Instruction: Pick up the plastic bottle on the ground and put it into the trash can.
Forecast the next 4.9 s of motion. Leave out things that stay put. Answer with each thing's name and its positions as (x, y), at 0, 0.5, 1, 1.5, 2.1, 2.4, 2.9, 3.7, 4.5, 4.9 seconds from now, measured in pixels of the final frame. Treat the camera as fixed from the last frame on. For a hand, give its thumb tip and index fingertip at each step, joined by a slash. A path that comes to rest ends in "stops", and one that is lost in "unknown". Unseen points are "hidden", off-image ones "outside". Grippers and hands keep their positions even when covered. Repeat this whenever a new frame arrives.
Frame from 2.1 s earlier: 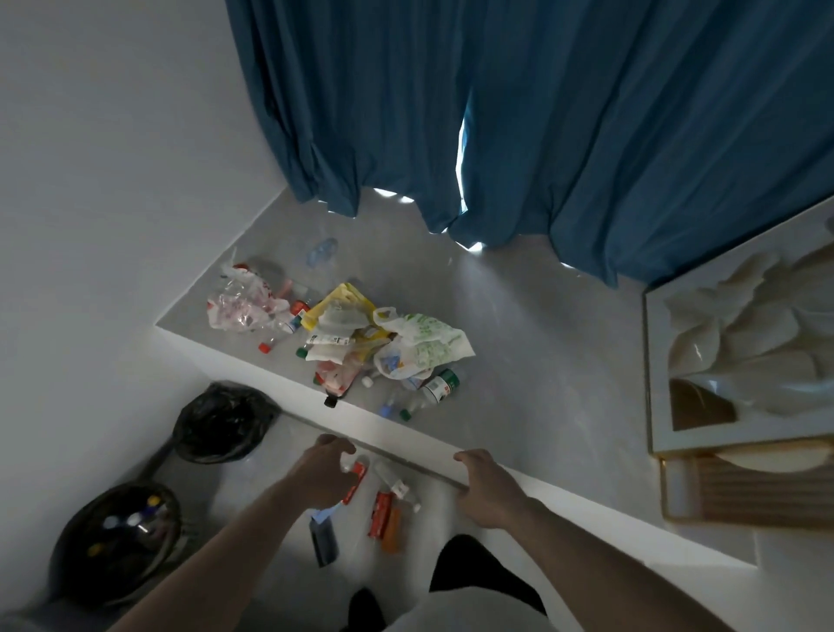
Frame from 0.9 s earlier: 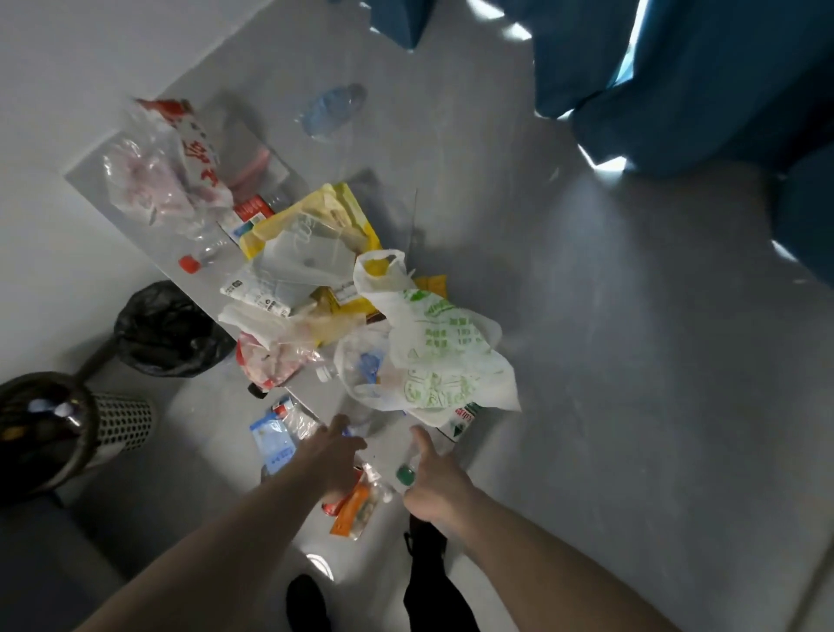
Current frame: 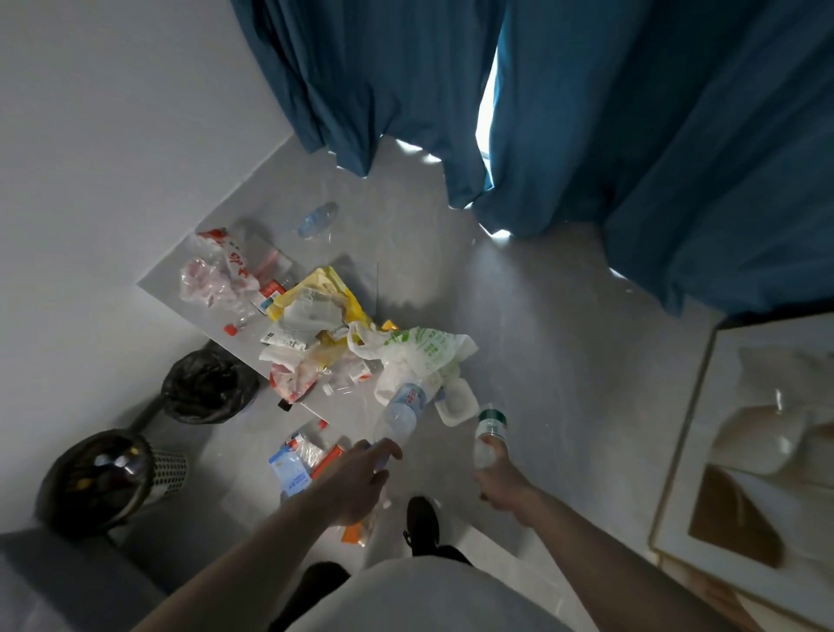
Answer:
clear bottle with blue cap: (400, 416) (353, 476) outside outside outside outside outside outside (71, 490) (100, 494)
clear bottle with green cap and label: (489, 438) (460, 472) (381, 622) outside (259, 618) (173, 599) (49, 567) outside (77, 469) (112, 474)
left hand: (389, 469)/(404, 453) (346, 528)/(358, 511) outside outside outside outside outside outside (40, 486)/(37, 491) (70, 491)/(69, 492)
right hand: (476, 476)/(485, 435) (458, 492)/(460, 464) (397, 611)/(398, 597) outside/(349, 605) (228, 606)/(252, 581) (135, 599)/(154, 575) outside/(14, 550) outside (48, 468)/(55, 458) (83, 474)/(93, 463)

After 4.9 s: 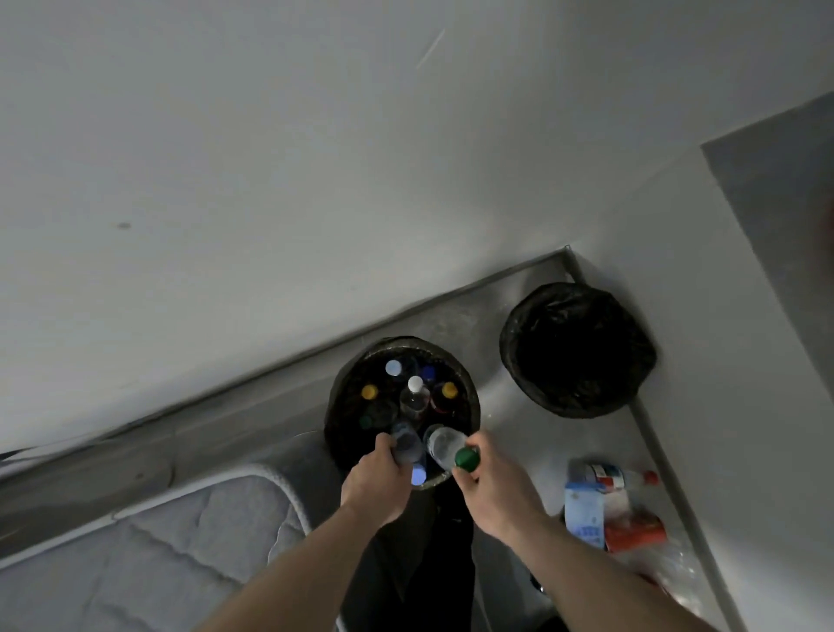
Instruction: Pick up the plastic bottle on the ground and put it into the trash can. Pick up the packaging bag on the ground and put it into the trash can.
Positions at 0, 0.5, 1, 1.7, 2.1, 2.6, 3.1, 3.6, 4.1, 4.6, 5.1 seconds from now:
clear bottle with blue cap: (408, 448) (434, 451) stops
clear bottle with green cap and label: (450, 447) (455, 420) stops
left hand: (408, 458)/(396, 448) (375, 424)/(379, 414) outside/(506, 566) unknown
right hand: (455, 465)/(466, 447) (469, 477)/(473, 445) outside unknown

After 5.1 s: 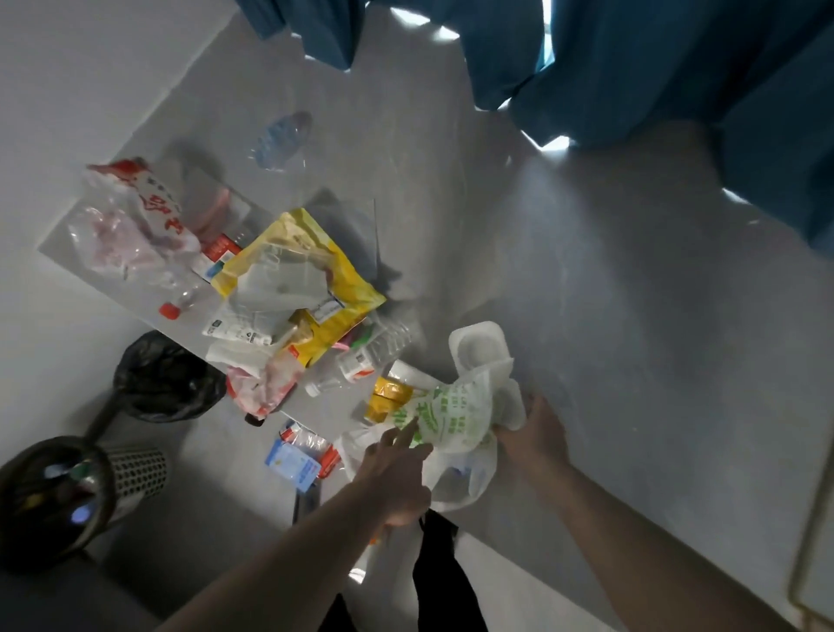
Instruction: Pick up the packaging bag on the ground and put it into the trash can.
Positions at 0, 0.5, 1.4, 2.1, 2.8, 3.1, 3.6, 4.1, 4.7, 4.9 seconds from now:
white and green plastic bag with plastic tray: (452, 417) (519, 429) (533, 449) (519, 581) outside outside outside outside outside (45, 449)
yellow and white packets: (396, 394) (396, 394) (436, 433) outside outside outside outside outside outside outside
left hand: (425, 486)/(434, 440) (475, 495)/(505, 458) (414, 430)/(403, 416) outside outside outside outside outside outside outside
right hand: (483, 424)/(514, 406) (535, 474)/(537, 444) (562, 456)/(588, 456) outside/(582, 612) outside outside outside outside outside/(15, 465) (55, 445)/(78, 433)

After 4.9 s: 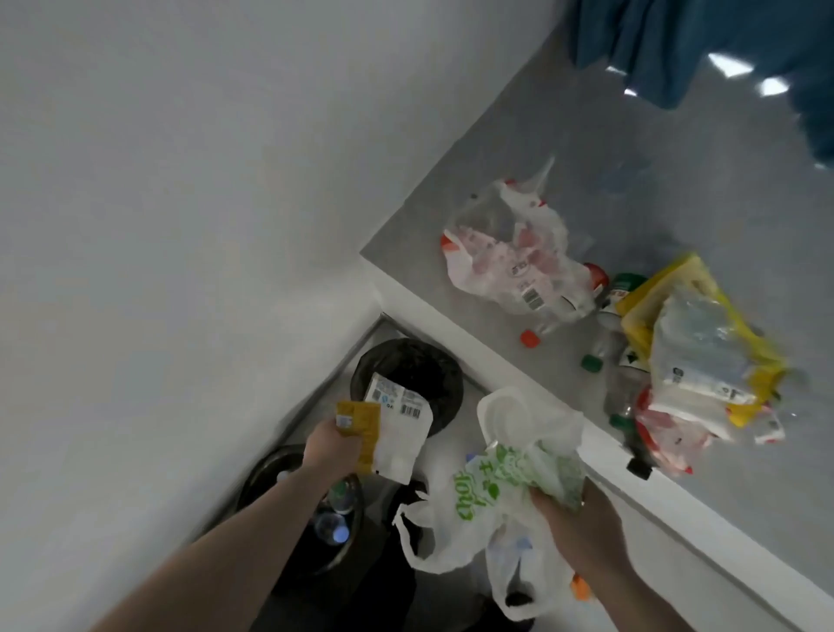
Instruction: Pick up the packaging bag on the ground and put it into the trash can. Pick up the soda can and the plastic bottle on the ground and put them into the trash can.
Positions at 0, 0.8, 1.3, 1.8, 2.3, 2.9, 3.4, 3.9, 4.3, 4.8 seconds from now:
white and green plastic bag with plastic tray: (499, 486) (460, 437) (407, 396) (410, 374) (400, 389) stops
yellow and white packets: (384, 429) (408, 377) (392, 370) (392, 370) hidden hidden hidden hidden hidden hidden
left hand: (353, 440)/(362, 442) (400, 390)/(390, 387) (363, 405)/(365, 403) (381, 413)/(378, 413) (369, 423)/(369, 410) (384, 450)/(388, 429) (502, 556)/(497, 532) outside outside outside
right hand: (530, 487)/(541, 475) (483, 444)/(485, 434) (430, 398)/(430, 404) (428, 378)/(428, 368) (400, 408)/(407, 394) (426, 459)/(425, 429) (579, 601)/(587, 563) outside outside outside

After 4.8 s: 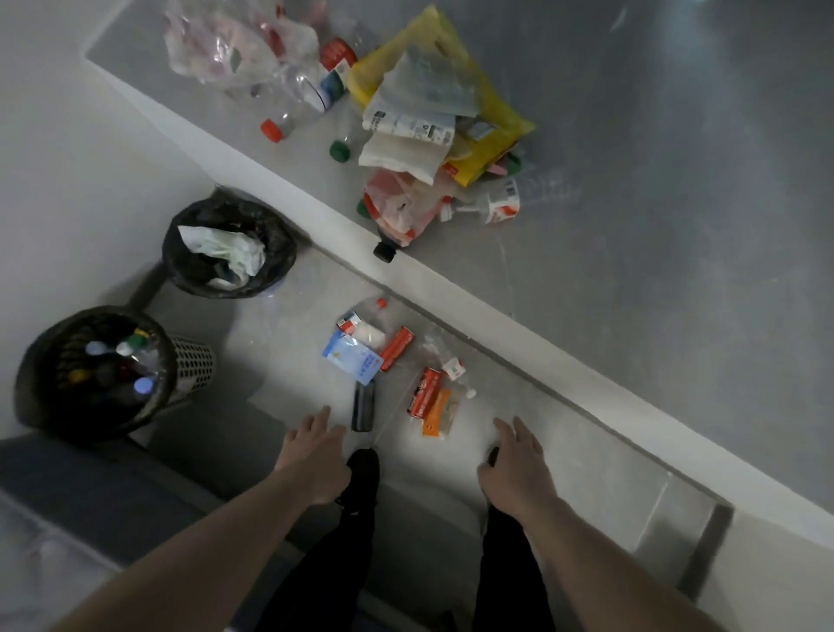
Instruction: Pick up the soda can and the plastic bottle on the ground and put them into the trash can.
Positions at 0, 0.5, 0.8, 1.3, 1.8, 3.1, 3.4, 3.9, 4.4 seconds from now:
orange snack bag: (440, 412) (440, 412) (440, 412) (441, 411) (445, 415) (468, 443) (457, 472) outside outside
red soda can: (425, 392) (425, 392) (425, 392) (425, 392) (428, 391) (448, 418) (427, 453) outside outside
clear bottle with white cap and red-white label: (451, 366) (451, 366) (451, 366) (451, 364) (482, 382) (491, 418) (504, 430) (606, 600) outside
left hand: (343, 464)/(344, 425) (455, 470)/(436, 445) (448, 445)/(436, 427) (435, 423)/(426, 424) (437, 424)/(435, 420) (456, 448)/(451, 443) (451, 484)/(440, 484) outside outside
right hand: (486, 461)/(498, 417) (532, 448)/(525, 413) (492, 422)/(485, 393) (461, 395)/(470, 386) (504, 405)/(507, 408) (501, 418)/(512, 415) (515, 435)/(528, 430) outside/(699, 609) outside

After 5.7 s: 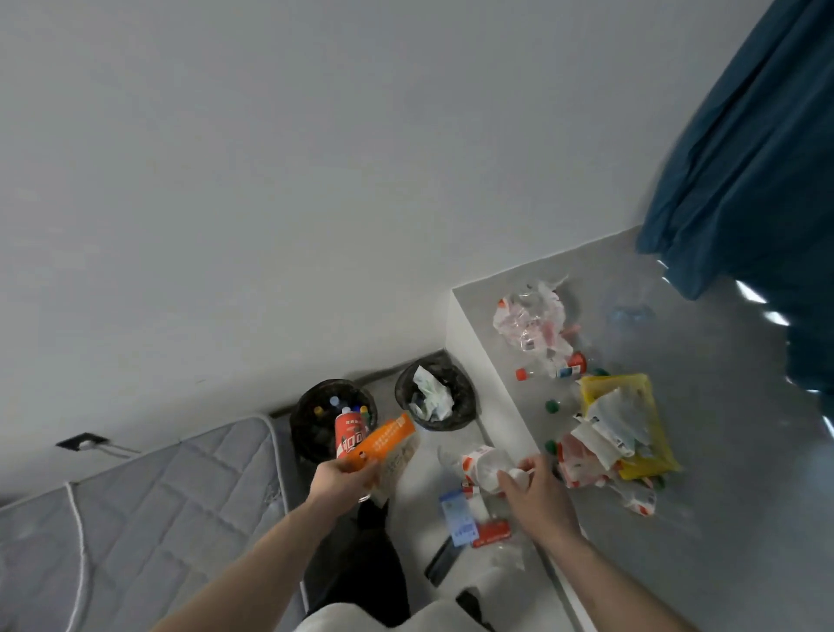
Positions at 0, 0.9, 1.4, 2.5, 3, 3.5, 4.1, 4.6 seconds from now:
orange snack bag: (386, 447) (438, 381) stops
red soda can: (349, 434) (427, 366) (430, 381) (310, 424) (319, 425) (322, 413) stops
clear bottle with white cap and red-white label: (483, 468) (466, 390) (461, 400) (374, 398) (348, 391) (336, 391) (329, 392) (328, 409)
left hand: (380, 462)/(365, 470) (434, 390)/(427, 385) (429, 384)/(431, 372) (309, 428)/(299, 420) (326, 423)/(314, 414) (281, 410)/(273, 407) stops
right hand: (502, 472)/(520, 474) (476, 396)/(485, 401) (470, 406)/(478, 410) (384, 401)/(396, 400) (358, 392)/(367, 389) (337, 396)/(345, 391) (331, 392)/(337, 388) (323, 414)/(329, 405)

